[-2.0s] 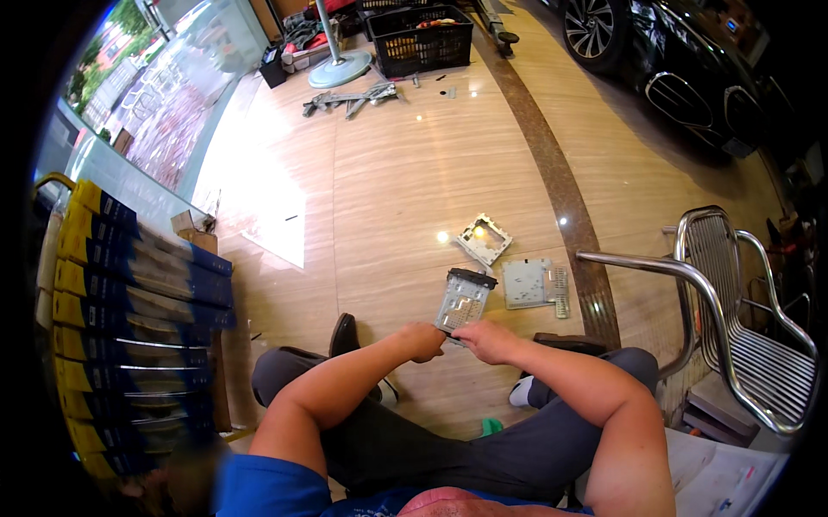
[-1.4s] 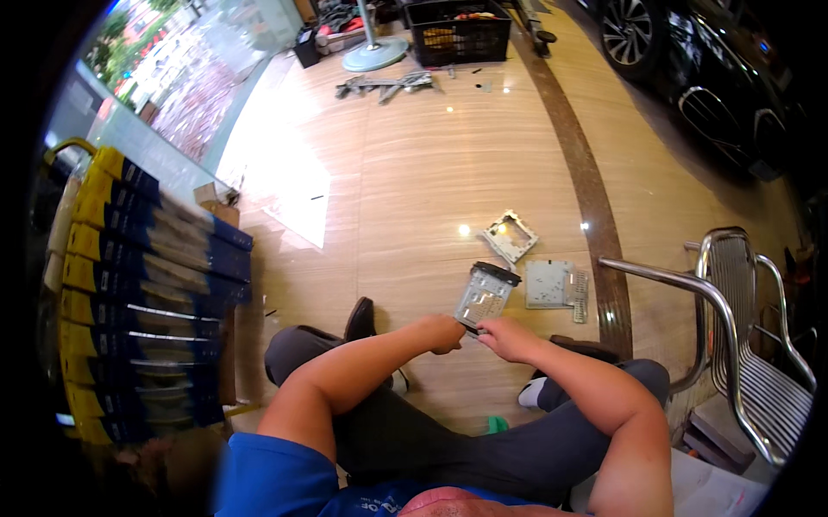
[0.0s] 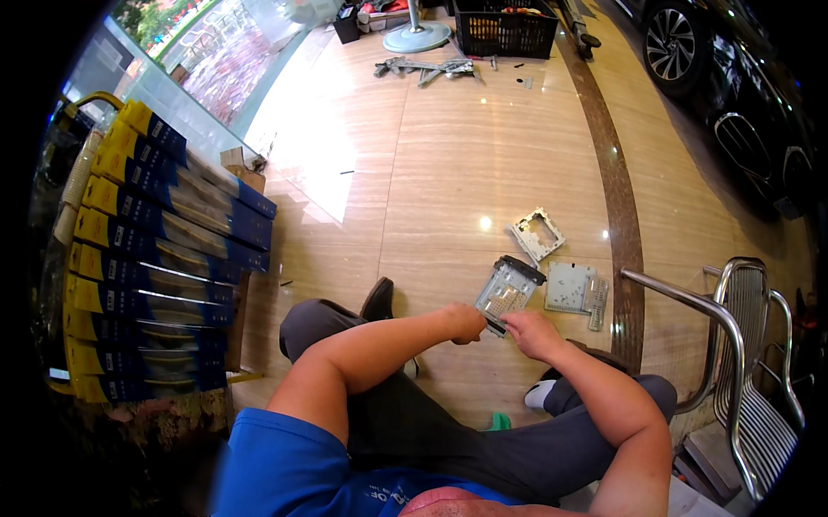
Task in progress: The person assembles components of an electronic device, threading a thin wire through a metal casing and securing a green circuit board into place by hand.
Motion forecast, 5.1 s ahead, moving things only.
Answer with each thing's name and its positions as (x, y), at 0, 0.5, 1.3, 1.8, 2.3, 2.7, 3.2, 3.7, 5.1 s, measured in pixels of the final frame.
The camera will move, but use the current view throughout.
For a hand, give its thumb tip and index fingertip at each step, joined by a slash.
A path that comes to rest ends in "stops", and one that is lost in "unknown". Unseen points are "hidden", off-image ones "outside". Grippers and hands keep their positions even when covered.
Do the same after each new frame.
left hand: (475, 341)/(469, 332) (473, 341)/(469, 331) (466, 335)/(466, 321) (474, 338)/(477, 325) (474, 341)/(482, 319) (475, 340)/(489, 313) (472, 339)/(479, 321) (480, 338)/(486, 321) (492, 335)/(488, 326)

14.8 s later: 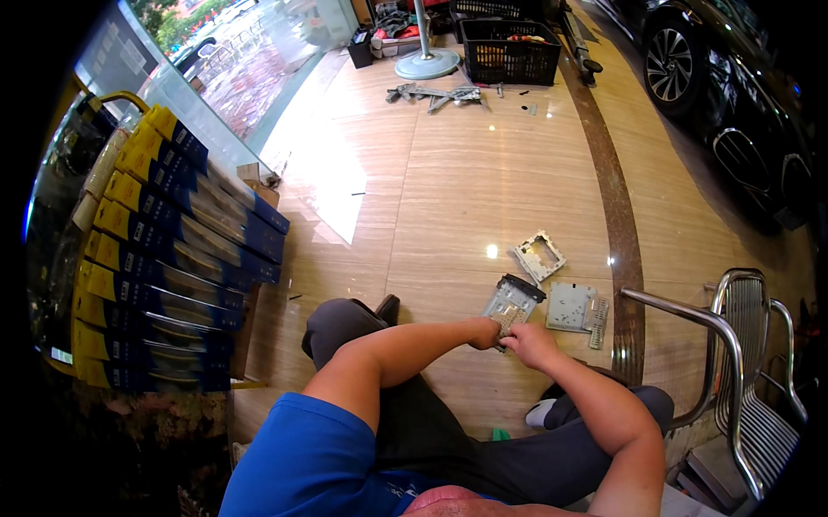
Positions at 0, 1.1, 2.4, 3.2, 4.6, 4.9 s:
small black screwdriver: (502, 339) (497, 337) (491, 334) hidden (480, 327) (483, 329)
left hand: (501, 345)/(492, 339) (496, 344)/(488, 338) (495, 344)/(495, 336) (596, 400)/(603, 393) unknown
right hand: (504, 341)/(511, 338) (497, 339)/(497, 335) (493, 339)/(497, 336) (492, 332)/(490, 322) (478, 337)/(480, 329) (478, 339)/(482, 331)

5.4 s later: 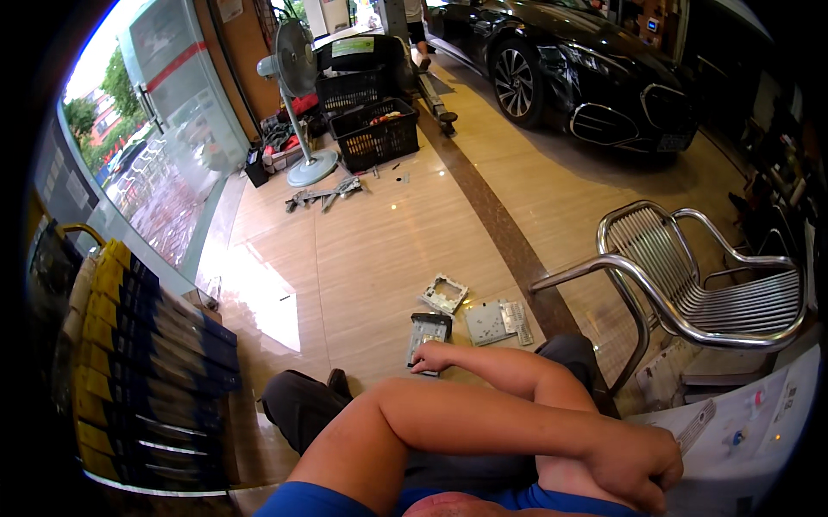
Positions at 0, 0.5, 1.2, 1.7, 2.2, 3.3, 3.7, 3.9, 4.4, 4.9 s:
small black screwdriver: (413, 363) (415, 370) (425, 366) stops
left hand: outside/(647, 504) (558, 443)/(570, 421) (412, 364)/(413, 363) (422, 383)/(426, 370) (428, 374)/(432, 372) stops
right hand: (414, 372)/(417, 366) (420, 378)/(423, 371) (431, 360)/(440, 359) (433, 372)/(428, 368) (429, 369)/(435, 370) (425, 370)/(428, 370) (427, 364)/(434, 364) (427, 369)/(431, 368) (424, 365)/(427, 363) (427, 372)/(426, 370)

